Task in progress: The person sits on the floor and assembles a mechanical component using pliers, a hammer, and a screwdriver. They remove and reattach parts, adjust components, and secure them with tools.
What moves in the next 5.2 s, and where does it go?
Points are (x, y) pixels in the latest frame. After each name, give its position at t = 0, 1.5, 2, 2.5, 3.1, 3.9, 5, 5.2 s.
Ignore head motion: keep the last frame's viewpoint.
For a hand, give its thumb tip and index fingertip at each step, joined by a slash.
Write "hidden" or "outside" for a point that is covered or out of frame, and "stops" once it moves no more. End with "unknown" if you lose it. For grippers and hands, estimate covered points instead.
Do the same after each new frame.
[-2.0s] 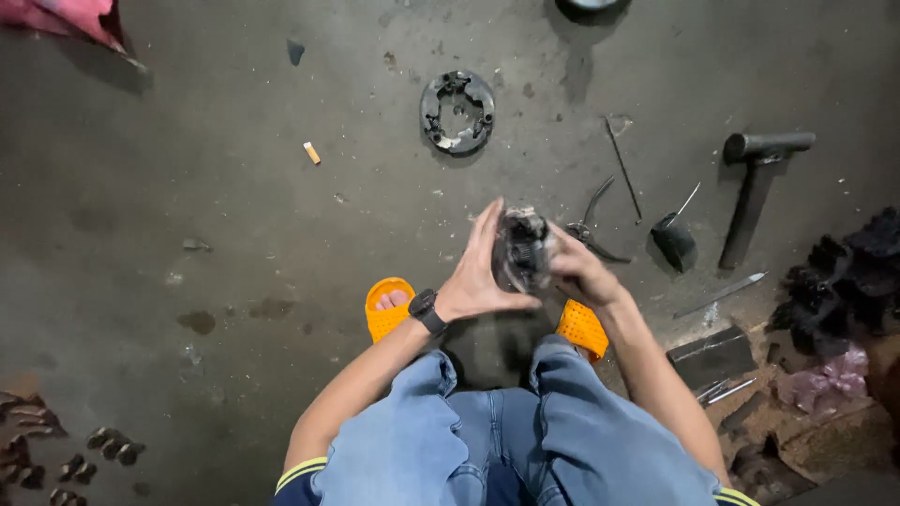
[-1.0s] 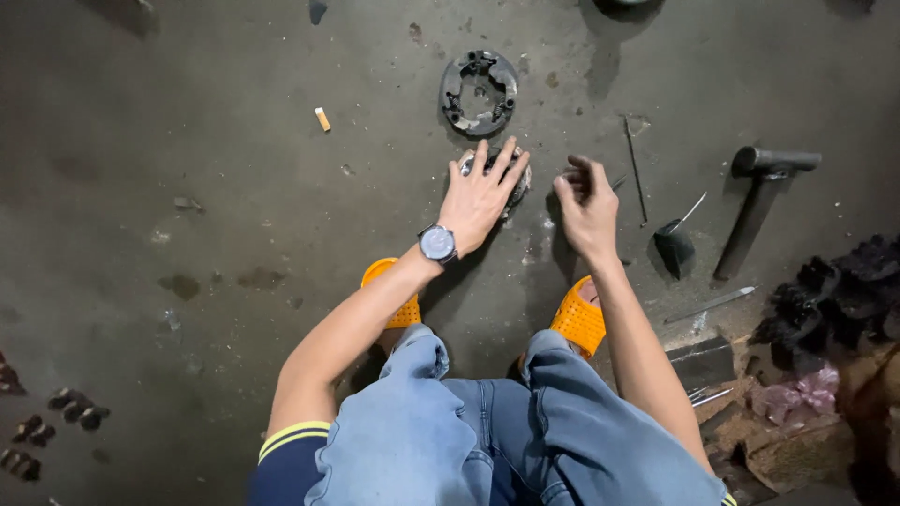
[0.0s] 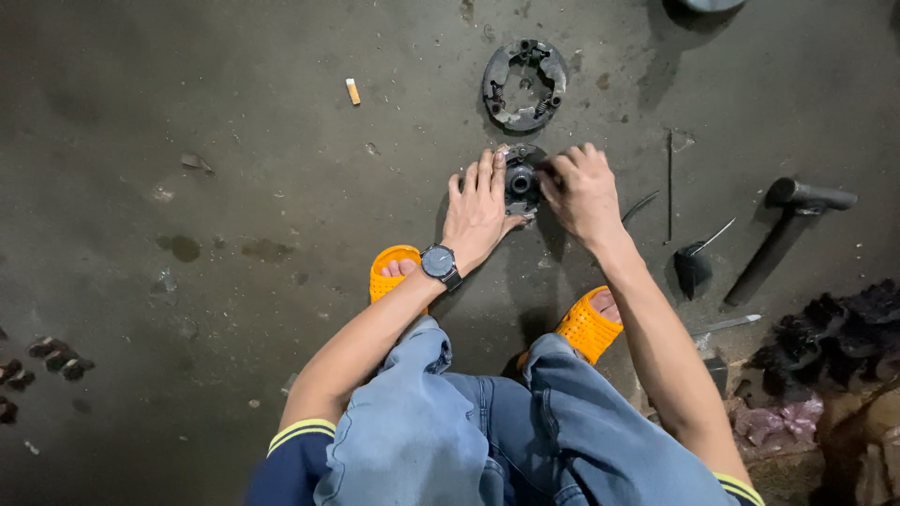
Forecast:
round clutch assembly with central hub: (519, 180) (523, 186) (523, 186) (522, 186) (526, 186) (562, 238) (551, 269) (559, 258)
curved clutch shoe: hidden (581, 183) (572, 180) (555, 171) (556, 175) hidden hidden hidden
left hand: (517, 220)/(500, 154) (540, 215)/(542, 208) (518, 202)/(524, 194) (499, 190)/(507, 181) (521, 226)/(512, 154) (557, 291)/(567, 186) (556, 304)/(580, 241) (570, 314)/(575, 218)
right hand: (541, 178)/(547, 168) (547, 216)/(553, 207) (563, 178)/(564, 169) (555, 180)/(550, 163) (581, 195)/(593, 150) (546, 265)/(580, 191) (595, 246)/(565, 216) (568, 269)/(558, 222)

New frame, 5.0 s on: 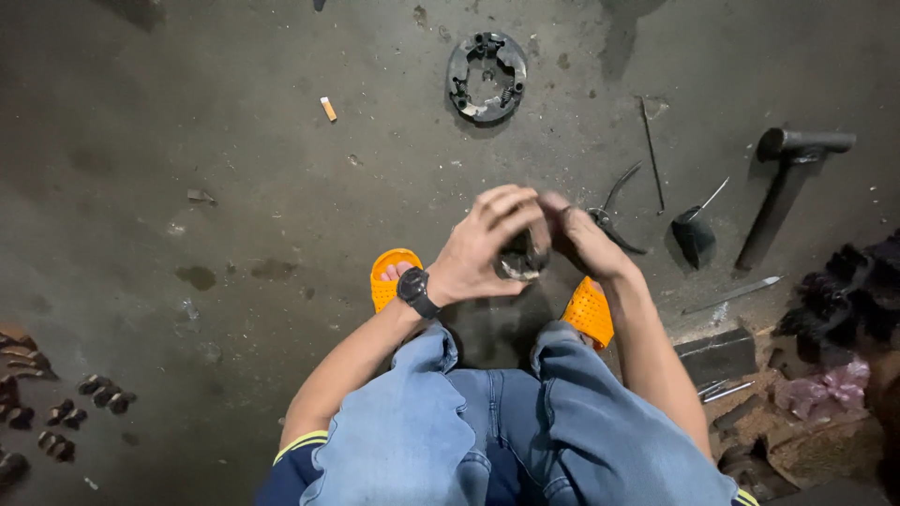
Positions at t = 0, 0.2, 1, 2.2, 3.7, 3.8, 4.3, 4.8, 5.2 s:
round clutch assembly with central hub: (523, 245) (529, 232) (532, 226) (513, 220) (515, 172) stops
left hand: (534, 279)/(542, 211) (544, 286)/(531, 188) (534, 280)/(531, 184) (513, 272)/(508, 184) (501, 216)/(469, 159) (504, 217)/(472, 154) (506, 213)/(478, 150) (481, 258)/(476, 242) (477, 248)/(474, 237)
right hand: (564, 216)/(536, 193) (544, 244)/(530, 200) (535, 269)/(546, 175) (536, 272)/(549, 186) (569, 183)/(567, 169) (564, 173)/(563, 153) (571, 174)/(567, 152) (582, 140)/(591, 134) (500, 84)/(502, 77)

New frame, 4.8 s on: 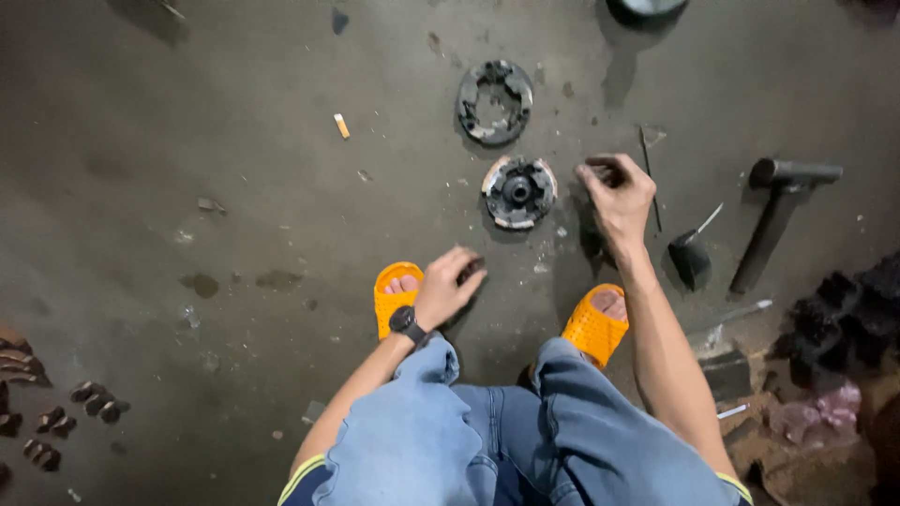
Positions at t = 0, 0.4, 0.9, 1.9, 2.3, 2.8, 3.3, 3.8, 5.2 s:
left hand: (484, 273)/(480, 258) (480, 264)/(478, 253) (464, 134)/(453, 132) (485, 204)/(485, 196) (483, 218)/(478, 203) (495, 211)/(496, 208) (500, 210)/(493, 210) (484, 183)/(472, 178) (497, 99)/(499, 93)
right hand: (584, 165)/(592, 159) (507, 109)/(509, 103) (520, 80)/(534, 74) (566, 165)/(572, 158) (521, 165)/(527, 160) (519, 164)/(523, 162) (523, 114)/(541, 105) (568, 166)/(577, 155) (582, 204)/(590, 214)

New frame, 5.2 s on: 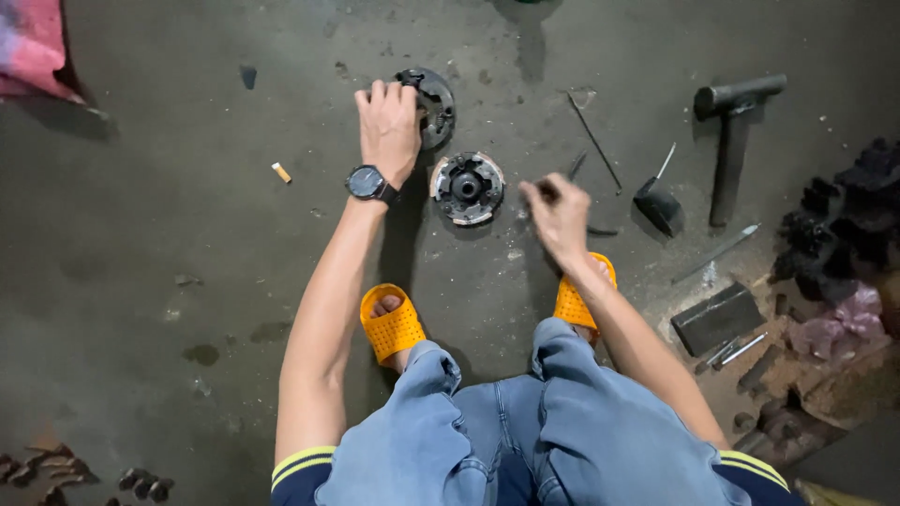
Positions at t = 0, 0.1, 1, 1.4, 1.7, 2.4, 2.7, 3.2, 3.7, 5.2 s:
round clutch assembly with central hub: (467, 188) (467, 188) (467, 188) (467, 188) (467, 188) (467, 188) (467, 188) (467, 188) (467, 189) (479, 217)
dark metal pliers: (577, 208) (565, 209) (511, 212) (476, 182) (496, 209) (469, 177) (465, 161) (444, 209) (430, 215) (503, 187)
left hand: (409, 107)/(409, 101) (417, 109)/(412, 94) (427, 186)/(425, 180) (477, 215)/(479, 209) (483, 227)/(486, 221) (446, 225)/(449, 220) (412, 212)/(412, 205) (422, 198)/(418, 194) (425, 201)/(424, 199) (447, 196)/(445, 197)
right hand: (520, 185)/(532, 193) (544, 201)/(553, 171) (503, 199)/(512, 195) (493, 184)/(503, 162) (510, 203)/(515, 212) (471, 178)/(474, 166) (477, 166)/(477, 152) (470, 215)/(475, 241) (456, 224)/(472, 242) (520, 195)/(516, 203)

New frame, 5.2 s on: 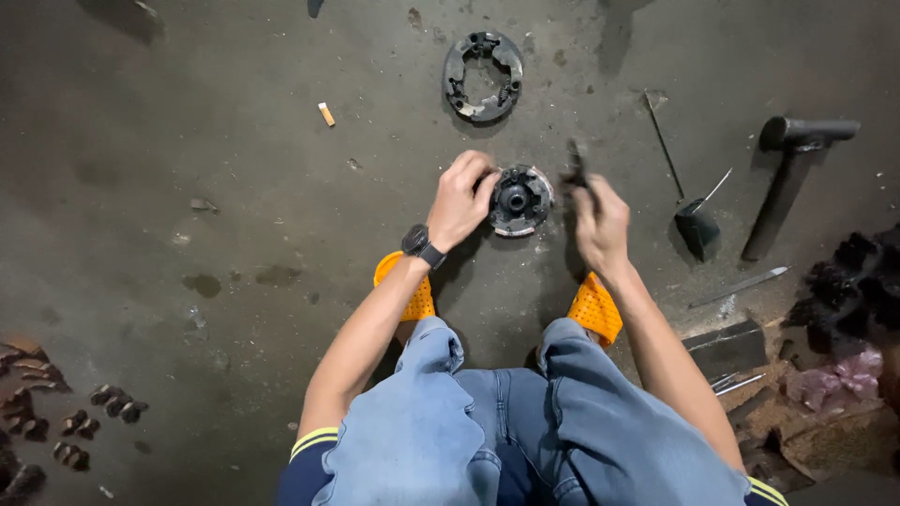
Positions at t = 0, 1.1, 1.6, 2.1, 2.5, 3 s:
dark metal pliers: (578, 171) (539, 196) (530, 191) (533, 186) stops
left hand: (497, 172)/(495, 173) (508, 176)/(512, 164) stops
right hand: (577, 185)/(569, 193) (536, 192)/(537, 205) (519, 183)/(526, 199) (526, 175)/(531, 194) (531, 172)/(536, 195) (534, 170)/(542, 201)

